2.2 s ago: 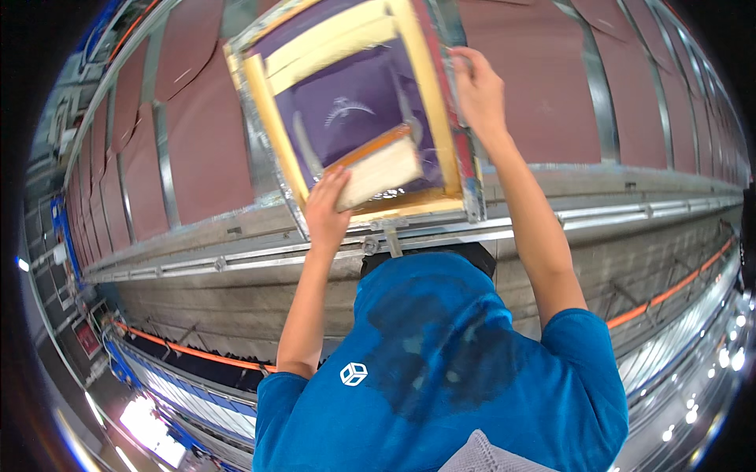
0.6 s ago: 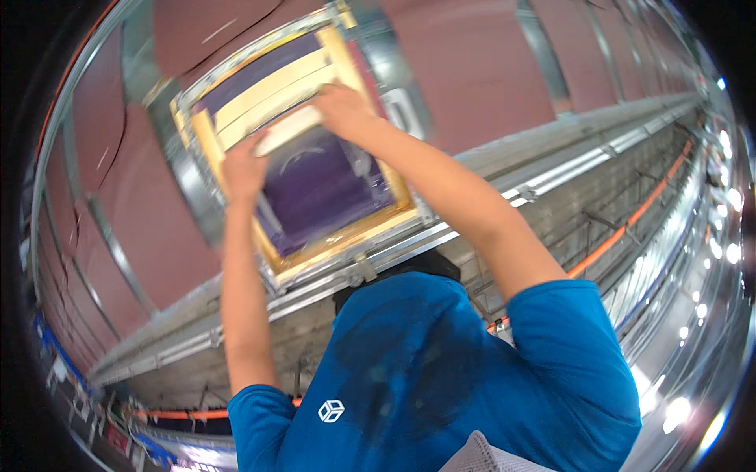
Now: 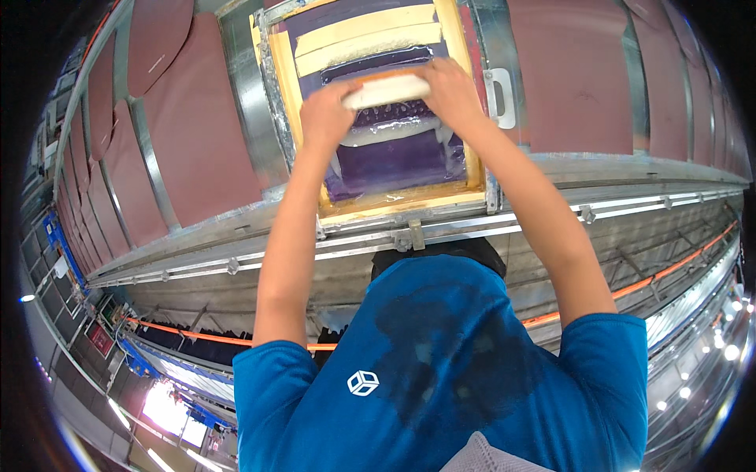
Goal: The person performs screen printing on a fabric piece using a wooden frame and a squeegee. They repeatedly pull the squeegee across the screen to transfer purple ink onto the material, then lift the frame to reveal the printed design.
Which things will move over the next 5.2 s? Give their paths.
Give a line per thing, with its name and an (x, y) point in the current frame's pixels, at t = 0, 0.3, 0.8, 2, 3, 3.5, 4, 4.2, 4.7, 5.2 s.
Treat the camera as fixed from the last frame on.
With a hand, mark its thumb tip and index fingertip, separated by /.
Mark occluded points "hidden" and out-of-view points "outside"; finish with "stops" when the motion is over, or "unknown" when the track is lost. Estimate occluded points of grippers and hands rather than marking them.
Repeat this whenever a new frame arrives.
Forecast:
wooden screen printing frame with purple mesh: (378, 104) (378, 104) (378, 104) (468, 104) (435, 61) (428, 75) (434, 78) (449, 72) (504, 131) (539, 162)
wooden squeegee with orange blade: (385, 90) (396, 142) (409, 166) (450, 196) (469, 145) (459, 152) (458, 164) (459, 164) (465, 187) (531, 215)
left hand: (349, 107)/(361, 86) (355, 163)/(369, 135) (362, 183)/(381, 161) (403, 225)/(419, 196) (458, 144)/(456, 129) (449, 148)/(446, 132) (446, 167)/(446, 145) (443, 172)/(451, 146) (429, 212)/(436, 189) (493, 230)/(504, 205)
right hand: (434, 92)/(420, 74) (447, 141)/(436, 125) (456, 171)/(446, 149) (561, 93)/(564, 82) outside unknown

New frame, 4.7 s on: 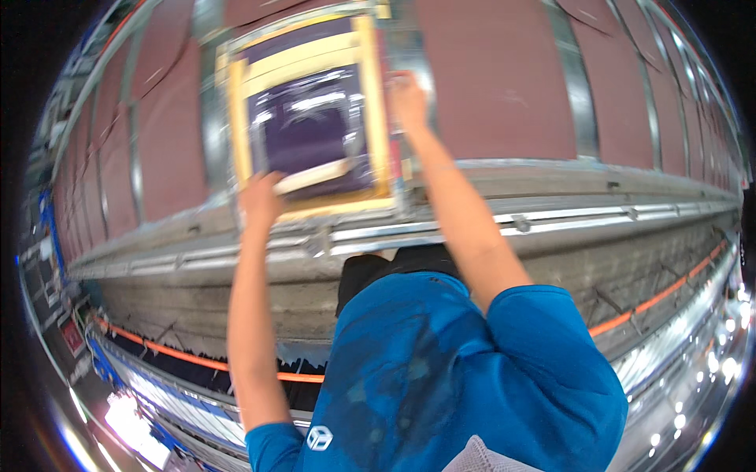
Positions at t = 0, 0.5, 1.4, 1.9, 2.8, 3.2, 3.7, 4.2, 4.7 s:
wooden screen printing frame with purple mesh: (310, 112) (301, 117) (203, 154) (211, 171) (211, 171) (211, 171) (211, 171) (250, 150) (188, 162)
wooden squeegee with orange blade: (312, 177) (354, 189) (248, 221) (273, 178) (270, 131) (274, 165) (286, 199) (306, 190) (257, 204)
left hand: (277, 196)/(282, 176) (325, 210)/(324, 181) (226, 249)/(230, 220) (244, 198)/(254, 171) (237, 148)/(249, 130) (242, 176)/(253, 160) (259, 213)/(269, 194) (283, 212)/(287, 184) (239, 230)/(239, 201)
right hand: (393, 82)/(396, 75) (458, 43)/(454, 41) (331, 88)/(331, 86) (338, 123)/(357, 103) (305, 127)/(296, 112) (313, 163)/(302, 149) (311, 209)/(305, 183) (404, 88)/(410, 84) (340, 92)/(345, 89)

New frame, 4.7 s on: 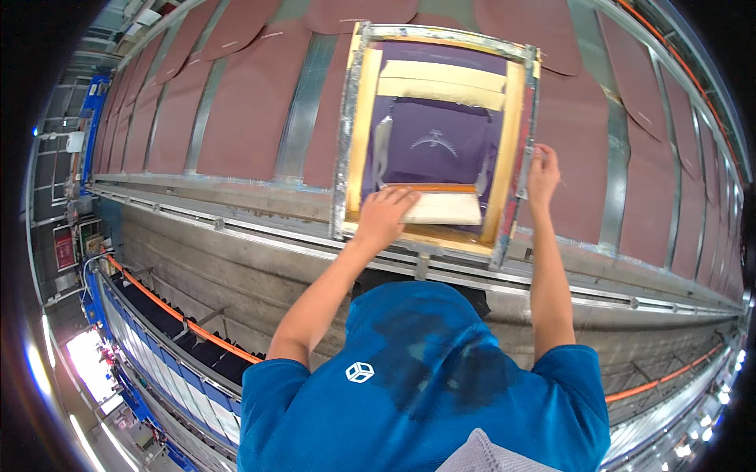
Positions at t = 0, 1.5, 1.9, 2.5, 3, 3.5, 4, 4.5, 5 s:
wooden screen printing frame with purple mesh: (437, 139) (409, 136) (409, 136) (409, 136) (420, 143) (416, 130) (391, 123) (395, 129) (395, 129)
wooden squeegee with orange blade: (435, 205) (422, 143) (414, 188) (411, 193) (422, 195) (416, 199) (382, 186) (382, 172) (390, 137)
left hand: (398, 221)/(418, 195) (382, 146)/(403, 132) (371, 186)/(396, 174) (373, 195)/(393, 183) (390, 205)/(406, 181) (379, 215)/(397, 186) (347, 204)/(363, 174) (345, 190)/(364, 164) (347, 142)/(367, 130)
right hand: (537, 151)/(536, 149) (457, 158)/(453, 137) (445, 208)/(444, 183) (441, 211)/(440, 188) (519, 143)/(521, 141) (529, 136)/(529, 135) (497, 123)/(496, 125) (484, 117)/(497, 112) (431, 156)/(423, 132)

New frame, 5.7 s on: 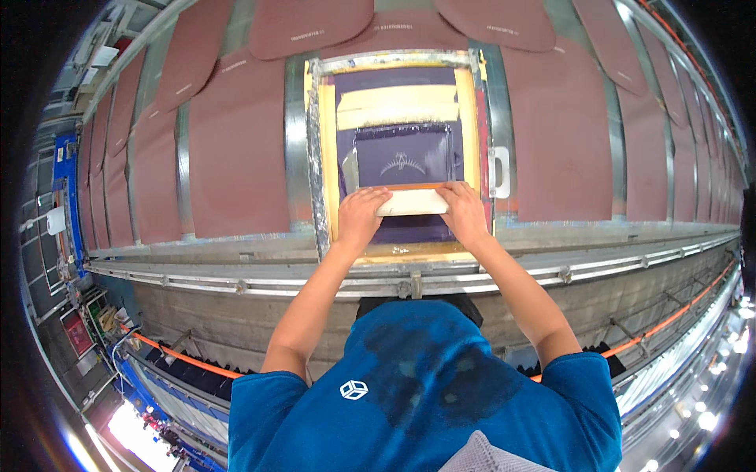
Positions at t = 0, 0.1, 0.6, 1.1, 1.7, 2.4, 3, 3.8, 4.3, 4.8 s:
wooden screen printing frame with purple mesh: (399, 156) (399, 156) (399, 156) (414, 161) (386, 151) (354, 175) (354, 175) (354, 175) (433, 169) (443, 157)
wooden squeegee with orange blade: (411, 199) (409, 167) (413, 219) (426, 228) (402, 231) (359, 213) (367, 214) (365, 142) (447, 199) (458, 197)
left hand: (372, 209)/(389, 194) (373, 179)/(387, 161) (381, 226)/(393, 213) (399, 247)/(410, 224) (372, 252)/(379, 227) (329, 233)/(340, 210) (333, 226)/(345, 210) (332, 159)/(343, 141) (425, 208)/(431, 196) (437, 212)/(444, 195)
right hand: (449, 211)/(439, 191) (446, 173)/(439, 155) (442, 229)/(443, 211) (507, 152)/(509, 147) (497, 144)/(498, 139) (438, 159)/(450, 143) (407, 224)/(396, 202) (402, 144)/(394, 129) (492, 166)/(498, 159) (509, 144)/(510, 142)

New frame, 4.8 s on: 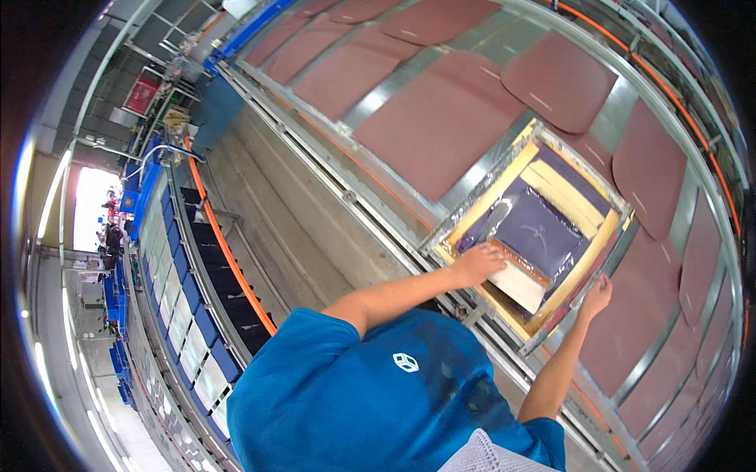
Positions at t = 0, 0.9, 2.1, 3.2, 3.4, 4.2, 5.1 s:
wooden screen printing frame with purple mesh: (537, 232) (487, 164) (508, 176) (508, 176) (508, 176) (516, 192) (498, 146)
wooden squeegee with orange blade: (515, 277) (438, 209) (519, 125) (481, 195) (536, 148) (388, 237) (388, 160)
left hand: (485, 273)/(505, 264) (401, 211)/(425, 192) (486, 116)/(501, 114) (456, 167)/(477, 163) (497, 137)/(517, 133) (347, 221)/(373, 209) (371, 232)/(363, 192)
right hand: (601, 276)/(604, 275) (567, 203)/(569, 205) (539, 158)/(542, 139) (508, 220)/(528, 200) (605, 230)/(619, 229) (600, 231)/(604, 234) (678, 322)/(678, 311)

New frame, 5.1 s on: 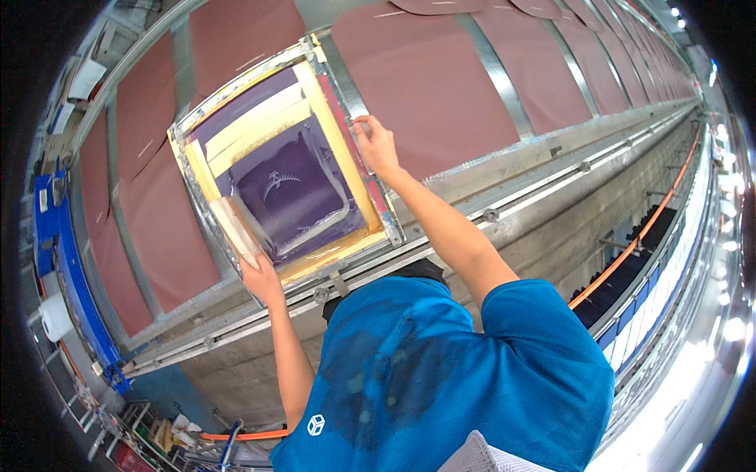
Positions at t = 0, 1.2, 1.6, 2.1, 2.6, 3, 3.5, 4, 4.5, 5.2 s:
wooden screen printing frame with purple mesh: (279, 175) (315, 168) (315, 168) (315, 168) (315, 168) (315, 168) (315, 168) (315, 168) (355, 183) (290, 205)
wooden squeegee with orange blade: (239, 231) (292, 163) (301, 176) (301, 163) (296, 147) (320, 206) (333, 225) (325, 162) (376, 224) (314, 243)
left hand: (258, 251)/(246, 248) (278, 174)/(282, 164) (288, 185)/(291, 175) (288, 173)/(290, 165) (284, 158)/(285, 151) (304, 217)/(307, 207) (331, 228)/(319, 225) (322, 160)/(310, 159) (371, 241)/(370, 227) (302, 261)/(301, 244)
right hand: (357, 126)/(357, 122) (310, 154)/(311, 139) (319, 170)/(313, 164) (320, 159)/(313, 154) (311, 143)/(308, 139) (339, 202)/(333, 196) (343, 221)/(345, 213) (390, 149)/(391, 142) (412, 146)/(411, 145) (347, 166)/(347, 162)

